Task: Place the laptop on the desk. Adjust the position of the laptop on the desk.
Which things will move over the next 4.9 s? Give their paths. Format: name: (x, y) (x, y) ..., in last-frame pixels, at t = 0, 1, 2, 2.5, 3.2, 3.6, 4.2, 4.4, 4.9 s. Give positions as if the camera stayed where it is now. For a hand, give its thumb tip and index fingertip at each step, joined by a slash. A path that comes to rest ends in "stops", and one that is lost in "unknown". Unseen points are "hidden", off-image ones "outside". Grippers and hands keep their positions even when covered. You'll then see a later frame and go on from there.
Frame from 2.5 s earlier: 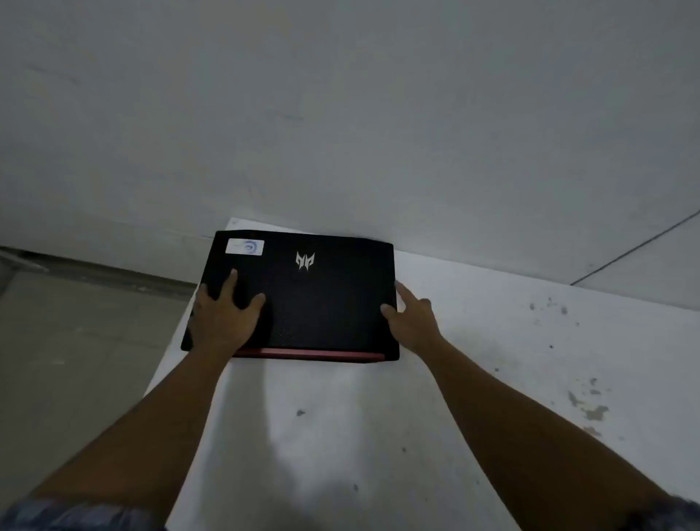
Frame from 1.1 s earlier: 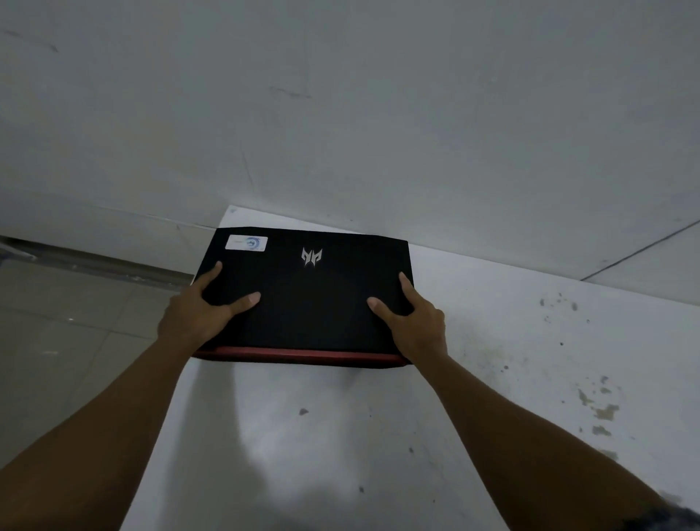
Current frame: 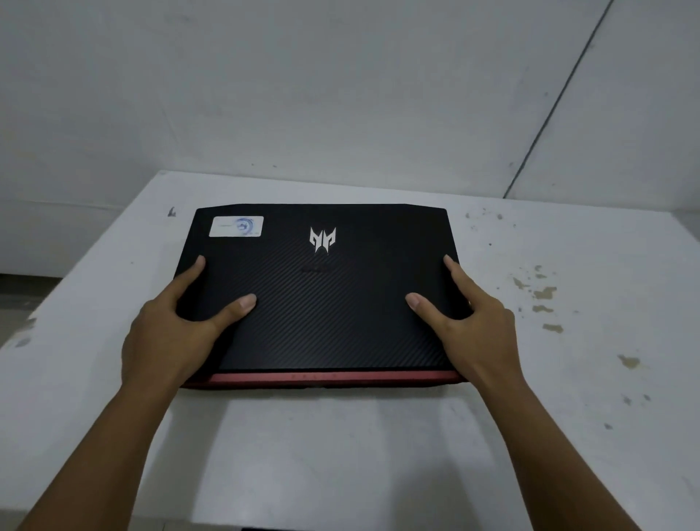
black laptop with red trim: (322, 288) (391, 436) (404, 422) (403, 425) (404, 419) (395, 408) (386, 420) (387, 429) (379, 421)
left hand: (252, 295)/(202, 252) (315, 496)/(268, 373) (319, 480)/(283, 377) (320, 475)/(278, 384) (357, 392)/(317, 328) (359, 363)/(324, 309) (344, 394)/(283, 340) (332, 380)/(285, 349) (313, 380)/(264, 358)
right hand: (415, 295)/(451, 251) (527, 438)/(544, 388) (530, 420)/(535, 374) (529, 419)/(537, 372) (540, 503)/(546, 464) (521, 467)/(538, 435) (525, 428)/(538, 390) (457, 484)/(515, 437) (437, 443)/(497, 394)

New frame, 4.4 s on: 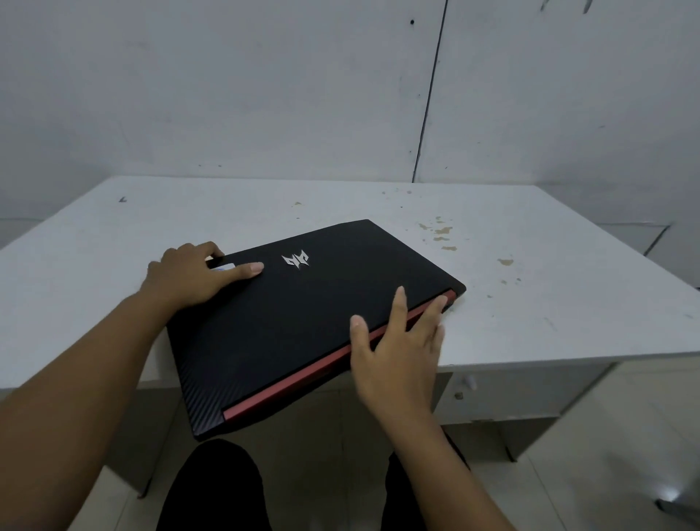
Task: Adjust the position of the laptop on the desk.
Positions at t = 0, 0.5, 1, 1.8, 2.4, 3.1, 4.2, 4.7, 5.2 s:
black laptop with red trim: (311, 301) (305, 300) (297, 288) (304, 285) (299, 283) (301, 279) (307, 283) (303, 287) (313, 287)
left hand: (261, 264)/(224, 268) (244, 262)/(205, 273) (221, 279)/(173, 290) (259, 234)/(237, 250) (240, 241)/(218, 252) (242, 246)/(213, 233) (257, 225)/(236, 219) (241, 235)/(218, 227) (247, 232)/(235, 228)
right hand: (362, 314)/(407, 283) (347, 295)/(394, 265) (342, 273)/(368, 243) (270, 361)/(322, 302) (302, 345)/(330, 308) (380, 303)/(384, 297) (375, 290)/(383, 279) (385, 290)/(398, 277) (247, 388)/(315, 310)

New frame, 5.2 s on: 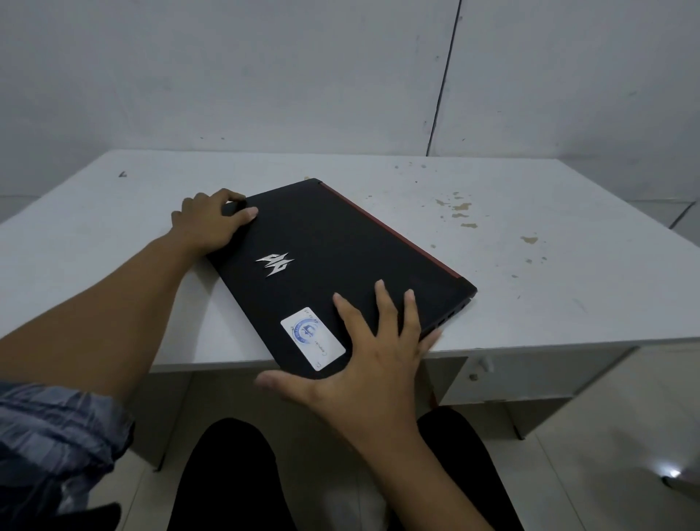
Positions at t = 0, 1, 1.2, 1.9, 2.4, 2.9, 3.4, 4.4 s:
black laptop with red trim: (328, 266) (325, 254) (326, 253) (332, 256) (328, 266) (331, 272) (332, 278) (333, 280)
left hand: (256, 207)/(242, 204) (233, 239)/(205, 232) (240, 234)/(233, 224) (228, 254)/(222, 243) (234, 295)/(222, 253) (248, 380)/(239, 275) (249, 375)/(238, 284) (252, 384)/(238, 287)
right hand: (266, 373)/(333, 290) (391, 354)/(401, 265) (363, 343)/(420, 267) (400, 342)/(428, 256) (426, 275)/(434, 249) (429, 288)/(435, 259) (433, 301)/(438, 266) (438, 372)/(432, 271)

